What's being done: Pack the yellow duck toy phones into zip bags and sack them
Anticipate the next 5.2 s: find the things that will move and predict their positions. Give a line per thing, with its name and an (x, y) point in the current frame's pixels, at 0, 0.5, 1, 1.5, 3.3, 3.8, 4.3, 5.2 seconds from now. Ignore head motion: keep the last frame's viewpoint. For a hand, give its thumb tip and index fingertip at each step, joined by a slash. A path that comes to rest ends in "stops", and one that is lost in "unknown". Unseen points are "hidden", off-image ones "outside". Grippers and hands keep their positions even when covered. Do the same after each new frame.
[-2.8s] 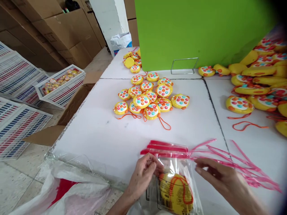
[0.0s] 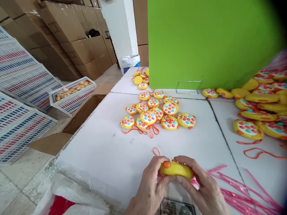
yellow duck toy phone: (176, 170) (196, 146) (199, 182) (203, 197) hidden (185, 188) (183, 196) outside
clear printed plastic bag: (177, 204) (177, 204) (177, 204) (177, 204) (177, 204) (177, 204) outside outside
left hand: (171, 176)/(171, 165) (171, 189)/(173, 178) (176, 196)/(177, 196) (171, 194)/(175, 180) (175, 199)/(180, 192) (180, 209)/(183, 209) (157, 187)/(158, 188) (170, 193)/(174, 205)
right hand: (178, 175)/(177, 163) (200, 147)/(197, 140) (207, 186)/(200, 173) (212, 196)/(200, 184) unknown

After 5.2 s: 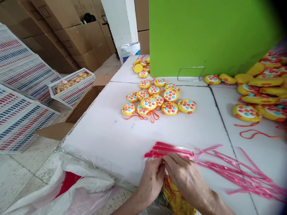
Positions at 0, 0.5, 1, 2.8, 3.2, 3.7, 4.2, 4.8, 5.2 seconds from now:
yellow duck toy phone: (187, 106) (187, 106) (187, 106) (187, 106) (187, 106) (184, 105) (186, 118) (191, 143) (193, 173)
left hand: (167, 165)/(170, 174) (161, 160)/(163, 166) (162, 161)/(164, 165) (158, 177)/(150, 157) (162, 174)/(155, 156) (177, 169)/(179, 165) (172, 167)/(176, 170) (173, 172)/(179, 160) (168, 172)/(174, 155)

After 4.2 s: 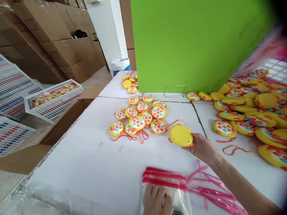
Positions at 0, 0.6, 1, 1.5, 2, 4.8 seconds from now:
yellow duck toy phone: (176, 139) (182, 171) (186, 211) (182, 212) hidden outside
clear printed plastic bag: (170, 197) (170, 197) (170, 197) (170, 197) (170, 197) outside
left hand: (165, 198)/(170, 202) (166, 206)/(171, 189) (161, 207)/(166, 184) (166, 203)/(173, 200) (168, 206)/(173, 206) (155, 191)/(155, 195)

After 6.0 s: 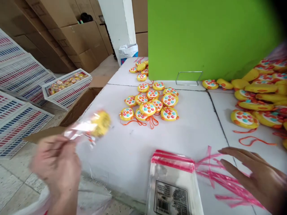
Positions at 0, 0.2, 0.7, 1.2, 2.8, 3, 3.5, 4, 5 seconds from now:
yellow duck toy phone: (100, 124) (62, 104) hidden hidden hidden hidden hidden hidden hidden
yellow duck toy phone: (170, 114) (170, 114) (172, 128) (172, 146) (181, 162) (181, 166) (186, 181) (183, 182) (175, 187)
yellow duck toy phone: (170, 100) (170, 100) (173, 102) (184, 119) stops
clear printed plastic bag: (91, 127) (62, 104) hidden hidden hidden hidden hidden hidden hidden
small dark blade tool: hidden hidden hidden hidden (222, 168) (193, 168) (197, 179) (192, 179) (180, 179)
left hand: (90, 138)/(81, 140) (136, 152)/(140, 148) (159, 161)/(162, 145) (169, 152)/(168, 140) (184, 166)/(177, 155) (185, 171)/(178, 157) (189, 187)/(181, 168) (186, 188)/(178, 169) (178, 194)/(174, 177)

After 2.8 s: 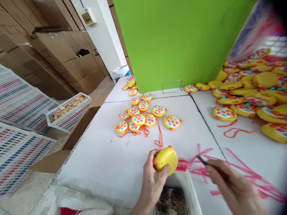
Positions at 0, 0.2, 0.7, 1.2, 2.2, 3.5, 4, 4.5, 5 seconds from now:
yellow duck toy phone: (166, 161) (166, 166) (170, 183) (169, 184) (163, 194) (151, 191) (154, 190) (161, 194) outside
small dark blade tool: (202, 161) (174, 163) (176, 172) (174, 174) (167, 176) (157, 168) hidden hidden hidden
left hand: (170, 164)/(164, 155) (169, 168)/(163, 157) (173, 182)/(166, 166) (173, 184)/(165, 168) (168, 192)/(163, 176) (153, 183)/(146, 170) (153, 180)/(147, 170) (167, 191)/(159, 173) (166, 211)/(167, 192)
right hand: (202, 170)/(200, 165) (181, 168)/(180, 169) (181, 177)/(179, 172) (179, 179)/(181, 183) (172, 184)/(178, 190) (163, 171)/(165, 174) unknown

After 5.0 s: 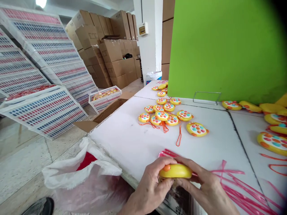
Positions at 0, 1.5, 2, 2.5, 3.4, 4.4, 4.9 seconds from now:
yellow duck toy phone: (175, 171) (212, 140) (208, 153) (204, 165) (197, 171) (186, 181) (185, 199)
left hand: (173, 180)/(179, 165) (180, 183)/(184, 174) (176, 181)/(180, 177) (181, 179)/(181, 182) (168, 167)/(170, 172) (160, 159)/(161, 161) (171, 160)/(171, 165)
right hand: (179, 175)/(176, 157) (215, 150)/(216, 146) unknown

